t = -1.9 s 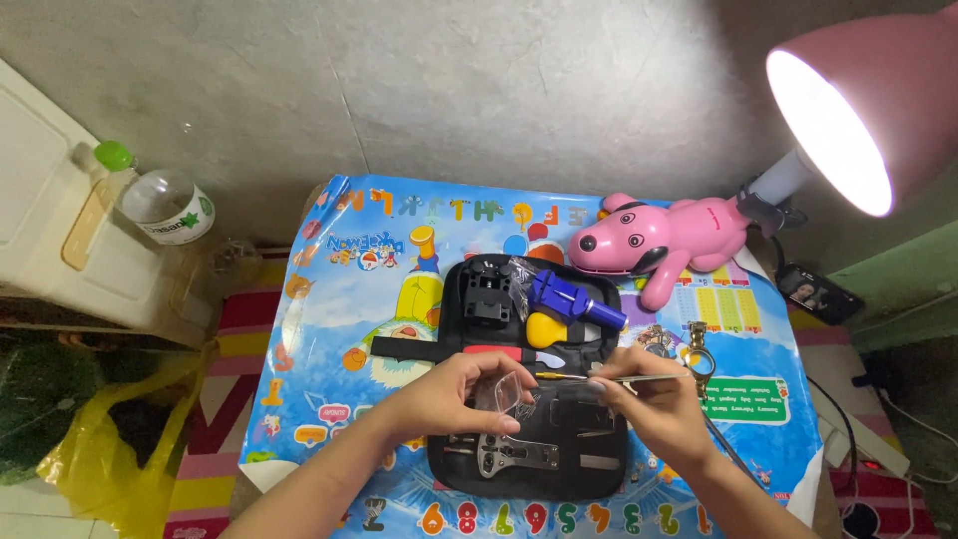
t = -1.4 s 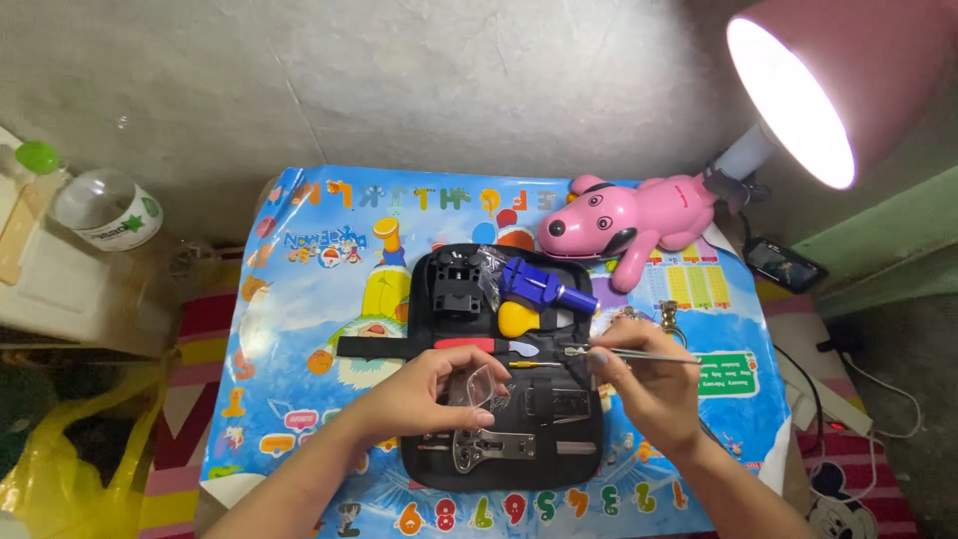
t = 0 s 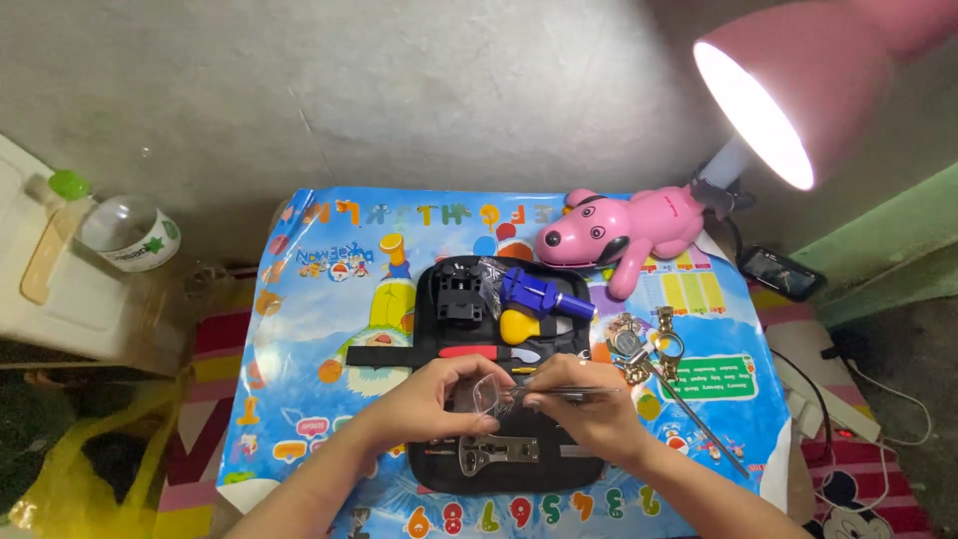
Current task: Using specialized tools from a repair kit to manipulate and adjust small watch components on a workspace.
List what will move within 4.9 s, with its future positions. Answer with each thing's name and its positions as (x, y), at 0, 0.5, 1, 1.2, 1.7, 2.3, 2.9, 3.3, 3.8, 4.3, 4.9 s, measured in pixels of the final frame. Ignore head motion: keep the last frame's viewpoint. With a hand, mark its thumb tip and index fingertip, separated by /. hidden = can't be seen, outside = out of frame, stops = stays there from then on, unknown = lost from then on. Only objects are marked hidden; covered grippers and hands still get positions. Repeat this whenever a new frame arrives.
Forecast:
small clear plastic box: (486, 395) (479, 385) (482, 386) (481, 387) (482, 388) (483, 388) (485, 392) (475, 375) (476, 381) stops
metal tweezers: (563, 391) (556, 381) (586, 365) (584, 364) (610, 343) (601, 341) (571, 380) (568, 368) (547, 396) (563, 379) (557, 376)
left hand: (497, 426)/(512, 389) (494, 410)/(504, 382) (493, 416)/(506, 383) (493, 415)/(506, 385) (499, 421)/(509, 385) (495, 413)/(507, 385) (496, 420)/(507, 389) (490, 401)/(499, 371) (492, 407)/(500, 379) stops
right hand: (526, 400)/(531, 396) (527, 393)/(532, 394) (566, 374)/(569, 376) (558, 370)/(562, 374) (584, 345)/(591, 357) (571, 346)/(586, 359) (559, 382)/(552, 381) (550, 371)/(550, 376) (520, 407)/(530, 407) (545, 383)/(541, 377) (532, 386)/(539, 390)

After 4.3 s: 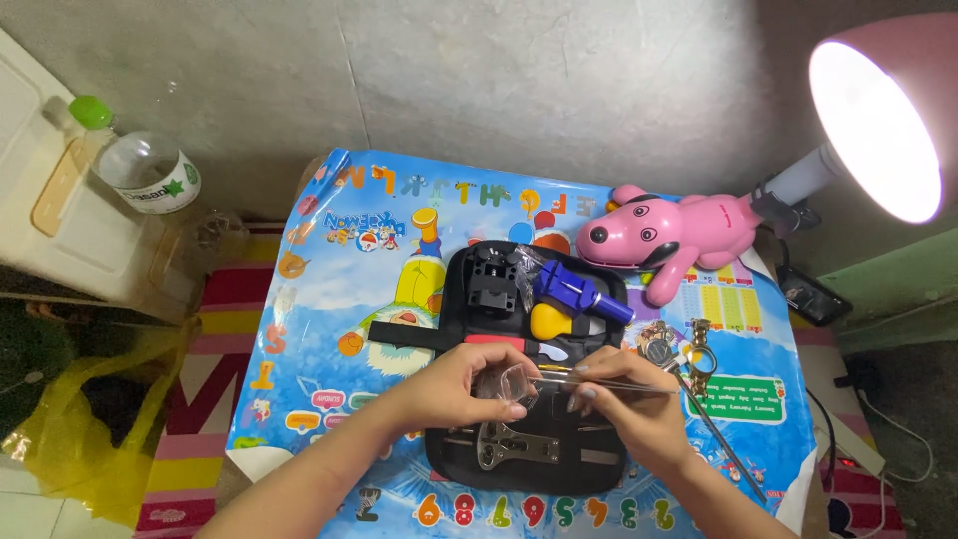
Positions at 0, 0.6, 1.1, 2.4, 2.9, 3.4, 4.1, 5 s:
small clear plastic box: (513, 385) (513, 381) (512, 380) (517, 408) (504, 360) (508, 368) (509, 364) (495, 359)
metal tweezers: (602, 385) (591, 379) (595, 376) (598, 378) (598, 376) (590, 382) (612, 365) (600, 376)
left hand: (525, 413)/(539, 382) (526, 410)/(536, 381) (526, 409)/(538, 380) (523, 429)/(543, 400) (522, 387)/(529, 364) (524, 396)/(531, 370) (531, 383)/(534, 370) (516, 398)/(528, 358)
right hand: (582, 387)/(578, 379) (564, 387)/(570, 391) (567, 380)/(570, 384) (578, 367)/(593, 391) (571, 378)/(574, 386) (562, 387)/(569, 394) (592, 363)/(597, 376) (579, 378)/(584, 387)

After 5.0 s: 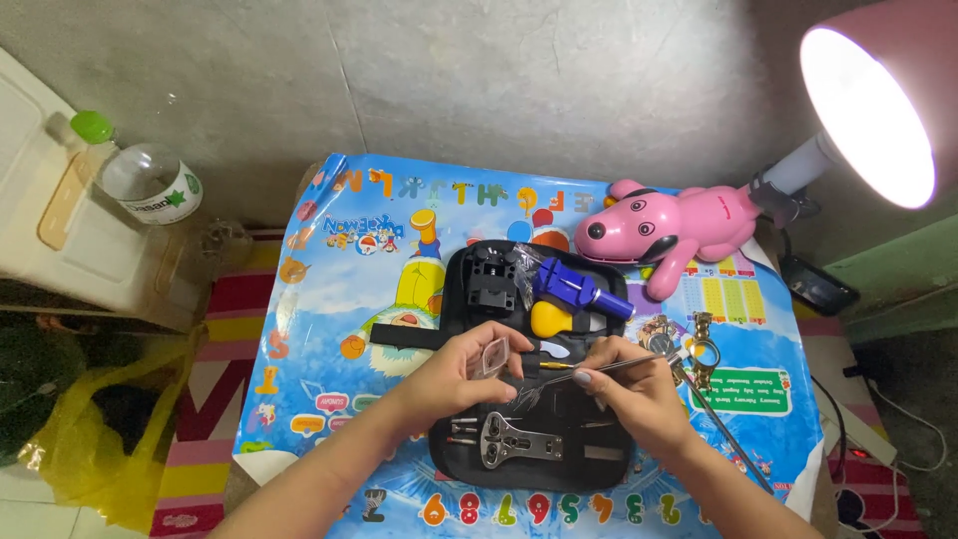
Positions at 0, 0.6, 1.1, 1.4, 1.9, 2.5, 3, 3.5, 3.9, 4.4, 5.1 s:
small clear plastic box: (494, 356) (487, 370) (503, 389) (500, 386) (501, 386) (490, 370) (495, 382) (495, 380) (487, 367) stops
metal tweezers: (599, 370) (596, 373) (591, 397) (608, 393) (609, 389) (585, 383) (609, 376) (611, 364) (582, 389) (595, 384) (595, 379)
left hand: (516, 394)/(527, 354) (493, 403)/(530, 361) (522, 411)/(532, 391) (526, 401)/(532, 389) (526, 402)/(531, 391) (523, 385)/(521, 378) (532, 407)/(520, 390) (534, 402)/(524, 393) (527, 384)/(519, 376) stops
right hand: (578, 373)/(584, 382) (573, 377)/(584, 387) (554, 403)/(561, 400) (575, 399)/(580, 399) (578, 390)/(576, 388) (554, 392)/(561, 394) (593, 380)/(596, 382) (592, 363)/(590, 367) (551, 398)/(556, 400) (564, 395)/(566, 397) (566, 384)/(569, 389)

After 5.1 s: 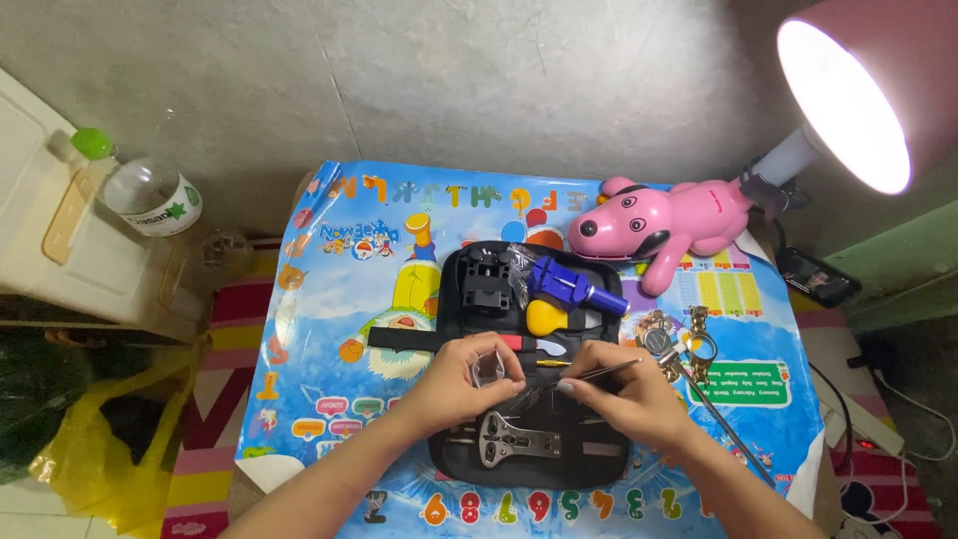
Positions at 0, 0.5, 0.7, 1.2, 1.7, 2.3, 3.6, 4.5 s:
metal tweezers: (590, 376) (584, 376) (589, 373) (586, 374) (583, 380) (585, 396) (571, 380) (583, 393)
right hand: (561, 382)/(565, 387) (555, 386)/(562, 390) (564, 379)/(573, 386) (557, 381)/(566, 386) (551, 386)/(558, 387) (544, 400)/(552, 391) (546, 390)/(544, 387) (554, 399)/(570, 404)

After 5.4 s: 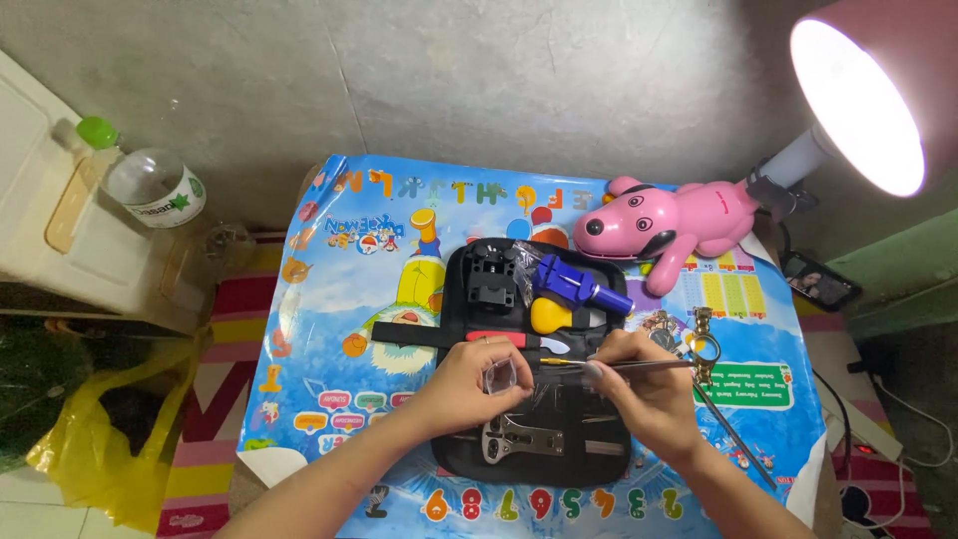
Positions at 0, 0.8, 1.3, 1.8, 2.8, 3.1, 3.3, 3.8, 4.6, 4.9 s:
metal tweezers: (624, 367) (594, 375) (585, 377) (582, 387) (622, 359) (577, 377) (585, 373) (603, 366) (610, 374) (601, 394)
left hand: (527, 392)/(529, 390) (529, 389)/(528, 388) (527, 389)/(527, 387) (528, 389)/(528, 387) (527, 391)/(527, 388) (525, 398)/(530, 388) (527, 394)/(529, 390) (523, 386)/(524, 382) (521, 378)/(506, 367) (536, 394)/(522, 384)
right hand: (592, 365)/(593, 369) (563, 378)/(570, 380) (556, 383)/(561, 384) (548, 389)/(562, 389) (600, 353)/(599, 368) (559, 382)/(558, 374) (561, 378)/(560, 374) (574, 366)/(577, 370) (578, 369)/(583, 369) (571, 398)/(572, 386)

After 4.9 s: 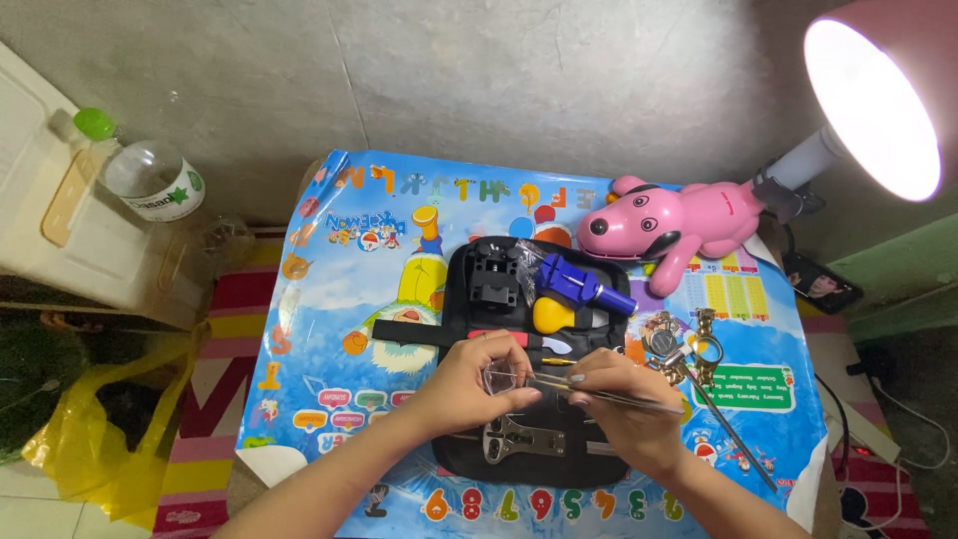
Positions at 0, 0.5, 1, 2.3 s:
small clear plastic box: (500, 377) (505, 376) (486, 355) (508, 379)
metal tweezers: (605, 395) (581, 401) (607, 374) (587, 386)
left hand: (538, 395)/(524, 385) (545, 405)/(531, 385) (525, 363)/(514, 351) (543, 399)/(538, 376)
right hand: (574, 399)/(575, 387) (549, 398)/(551, 396) (573, 369)/(578, 372) (565, 395)/(559, 385)

